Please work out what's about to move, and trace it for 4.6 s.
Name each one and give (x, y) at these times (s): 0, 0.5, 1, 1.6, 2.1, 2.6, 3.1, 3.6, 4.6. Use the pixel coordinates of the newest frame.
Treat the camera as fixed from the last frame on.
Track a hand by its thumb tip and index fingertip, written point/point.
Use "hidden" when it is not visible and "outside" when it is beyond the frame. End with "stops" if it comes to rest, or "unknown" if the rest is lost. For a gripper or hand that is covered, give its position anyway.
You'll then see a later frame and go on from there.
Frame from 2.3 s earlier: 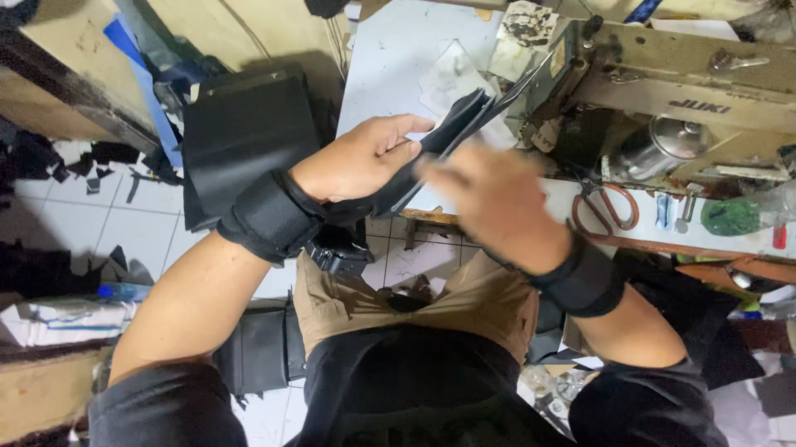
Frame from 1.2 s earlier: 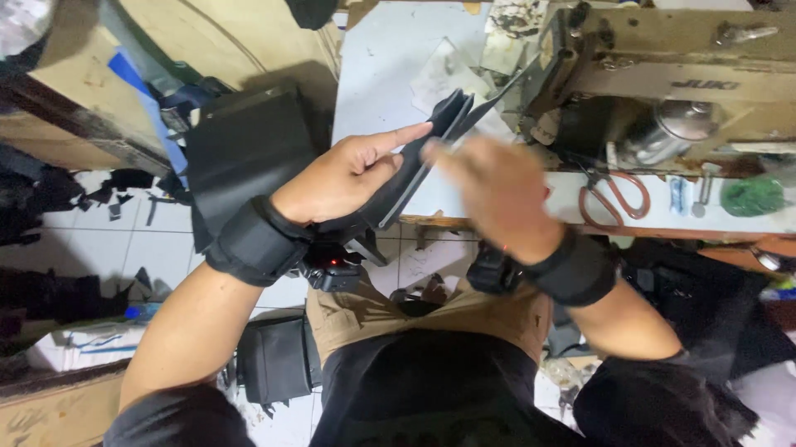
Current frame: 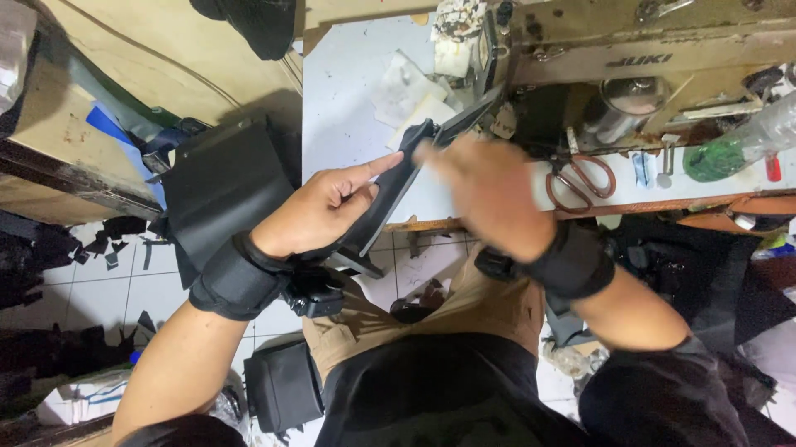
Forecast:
black leather wallet piece: (396, 184) (368, 178) (352, 158) (373, 159) (379, 168) (380, 174) (377, 171) (369, 181) (372, 174)
small piece of sandpaper: hidden (440, 66) (408, 129) hidden hidden (388, 165) (388, 165) (391, 149) (398, 115)
left hand: (370, 199)/(402, 154) (341, 191)/(374, 149) (328, 195)/(351, 157) (368, 206)/(381, 173) (362, 203)/(379, 180) (361, 204)/(367, 197) (356, 205)/(368, 182) (347, 202)/(357, 175) (347, 212)/(355, 202)
right hand: (435, 167)/(419, 156) (458, 85)/(436, 70) (423, 149)/(406, 127) (427, 149)/(406, 136) (424, 158)/(406, 143) (415, 168)/(396, 147) (413, 170)/(392, 148) (399, 157)/(377, 131) (416, 160)/(385, 132)

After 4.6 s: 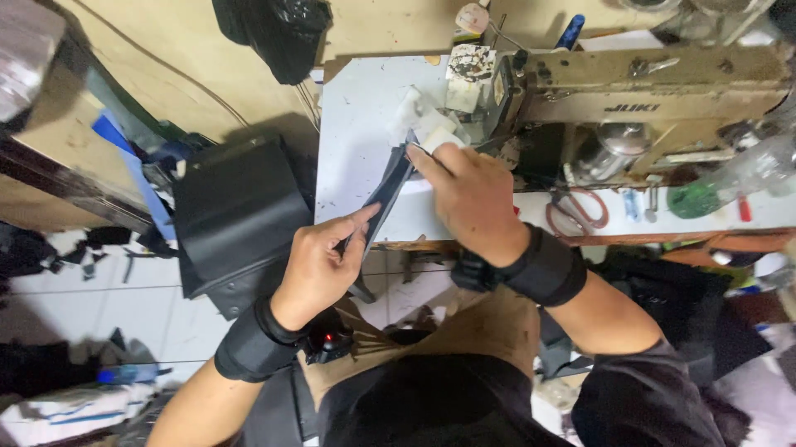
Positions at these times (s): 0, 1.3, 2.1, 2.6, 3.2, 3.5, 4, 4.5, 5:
small piece of sandpaper: (414, 148) (387, 172) hidden hidden (388, 193) (414, 149) (458, 76) (450, 80) (424, 115)
left hand: (360, 233)/(368, 224) (355, 232)/(369, 205) (352, 233)/(365, 206) (360, 236)/(376, 219) (357, 227)/(372, 208) (359, 219)/(372, 194) (354, 222)/(366, 194) (353, 215)/(366, 188) (351, 227)/(368, 204)
right hand: (428, 188)/(402, 162) (411, 182)/(394, 162) (426, 170)/(410, 148) (443, 182)/(417, 162) (422, 196)/(399, 181) (431, 165)/(410, 155) (468, 94)/(449, 76) (463, 96)/(448, 78) (428, 155)/(407, 143)

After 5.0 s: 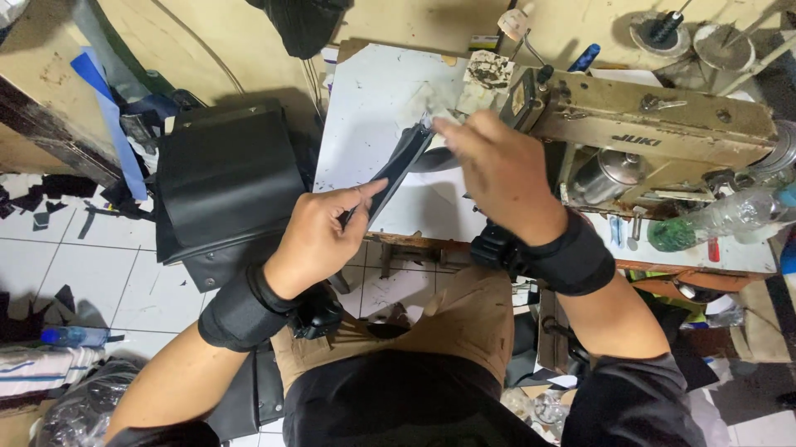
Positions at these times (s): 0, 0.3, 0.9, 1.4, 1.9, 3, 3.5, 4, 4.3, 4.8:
black leather wallet piece: (392, 174) (389, 174) (389, 181) (393, 175) (381, 201) (382, 157) (391, 170) stops
small piece of sandpaper: (453, 105) (436, 123) (401, 158) (418, 111) (427, 90) (519, 37) (454, 114) (443, 116) (441, 122) (435, 122)
left hand: (362, 208)/(383, 187) (361, 206)/(380, 183) (361, 204)/(381, 179) (369, 209)/(386, 170) (366, 233)/(374, 182) (316, 111)/(293, 103) (330, 182)/(315, 173) (340, 166)/(347, 154) (339, 176)/(372, 127) (372, 152)/(395, 139)
right hand: (451, 145)/(432, 130) (434, 161)/(411, 144) (431, 161)/(409, 142) (425, 126)/(412, 98) (432, 107)/(418, 82) (511, 62)/(498, 35) (459, 125)/(447, 105) (452, 131)/(443, 111) (451, 139)/(439, 119) (444, 143)/(433, 121)

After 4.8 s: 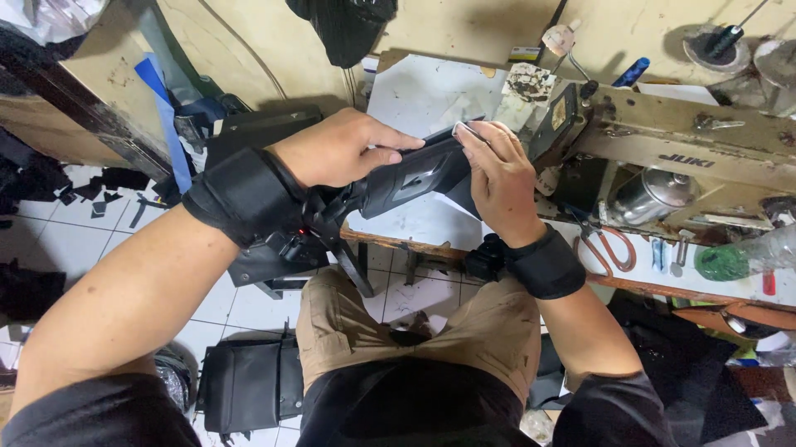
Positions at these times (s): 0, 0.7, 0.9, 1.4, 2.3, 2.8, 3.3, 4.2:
black leather wallet piece: (417, 169) (416, 168) (415, 168) (409, 168) (419, 160) (399, 170) (418, 171) (409, 176)
small piece of sandpaper: (461, 128) (472, 146) (459, 143) (452, 144) (395, 175) (414, 173) (398, 188) (371, 207)
left hand: (398, 155)/(421, 143) (385, 166)/(419, 151) (387, 166)/(422, 149) (382, 160)/(424, 147) (379, 153)/(424, 142) (375, 164)/(422, 141) (371, 169)/(421, 146) (378, 176)/(424, 149)
right hand: (470, 149)/(459, 126) (478, 157)/(466, 133) (470, 160)/(459, 144) (447, 167)/(433, 149) (406, 185)/(388, 167) (415, 186)/(394, 163) (416, 192)/(393, 169) (396, 218)/(373, 205)

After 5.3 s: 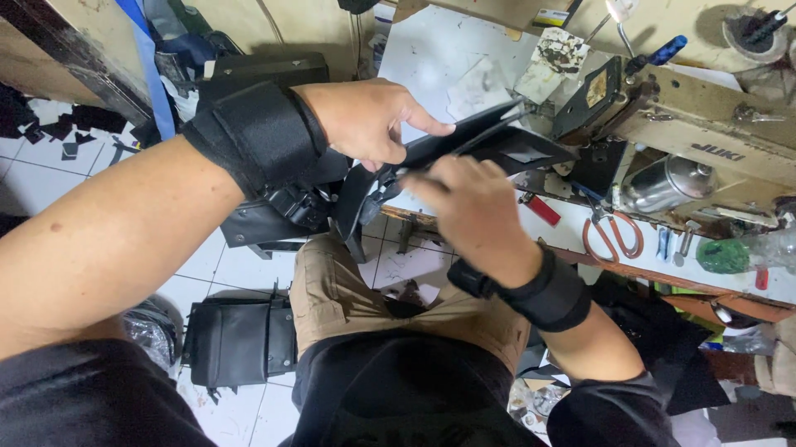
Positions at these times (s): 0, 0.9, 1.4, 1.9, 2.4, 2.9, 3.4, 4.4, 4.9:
black leather wallet piece: (435, 149) (435, 149) (429, 150) (433, 147) (415, 168) (424, 171) (439, 190) (433, 188) (433, 194)
small piece of sandpaper: hidden (466, 137) (451, 155) (436, 173) (458, 144) (475, 145) (469, 162) hidden hidden
left hand: (400, 153)/(452, 129) (406, 159)/(461, 118) (396, 162)/(458, 120) (417, 153)/(475, 117) (399, 172)/(457, 114) (408, 167)/(480, 112) (431, 182)/(491, 128) (442, 169)/(499, 112) (424, 191)/(488, 114)
right hand: (444, 175)/(420, 167) (469, 158)/(451, 149) (471, 156)/(455, 139) (448, 170)/(438, 151) (458, 171)/(440, 147) (478, 163)/(454, 137) (485, 171)/(471, 155) (502, 176)/(473, 155) (510, 160)/(489, 142)

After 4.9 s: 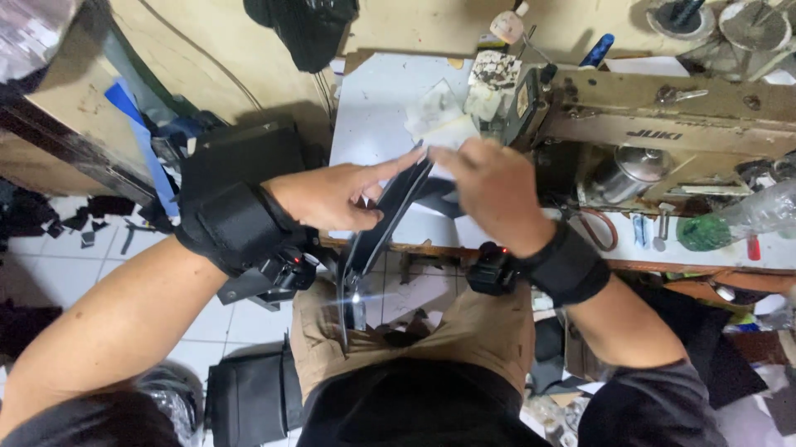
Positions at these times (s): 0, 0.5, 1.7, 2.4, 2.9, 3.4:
black leather wallet piece: (383, 223) (384, 228) (367, 237) stops
small piece of sandpaper: hidden hidden (393, 185) (400, 178) (407, 175) (412, 168)
left hand: (374, 222)/(418, 146) (372, 236)/(415, 156) (354, 250)/(387, 155) (357, 255)/(383, 153) stops
right hand: (444, 182)/(421, 170) (431, 194)/(416, 180) (402, 209)/(385, 188) (401, 204)/(386, 189) (413, 203)/(395, 187) (429, 188)/(401, 162)

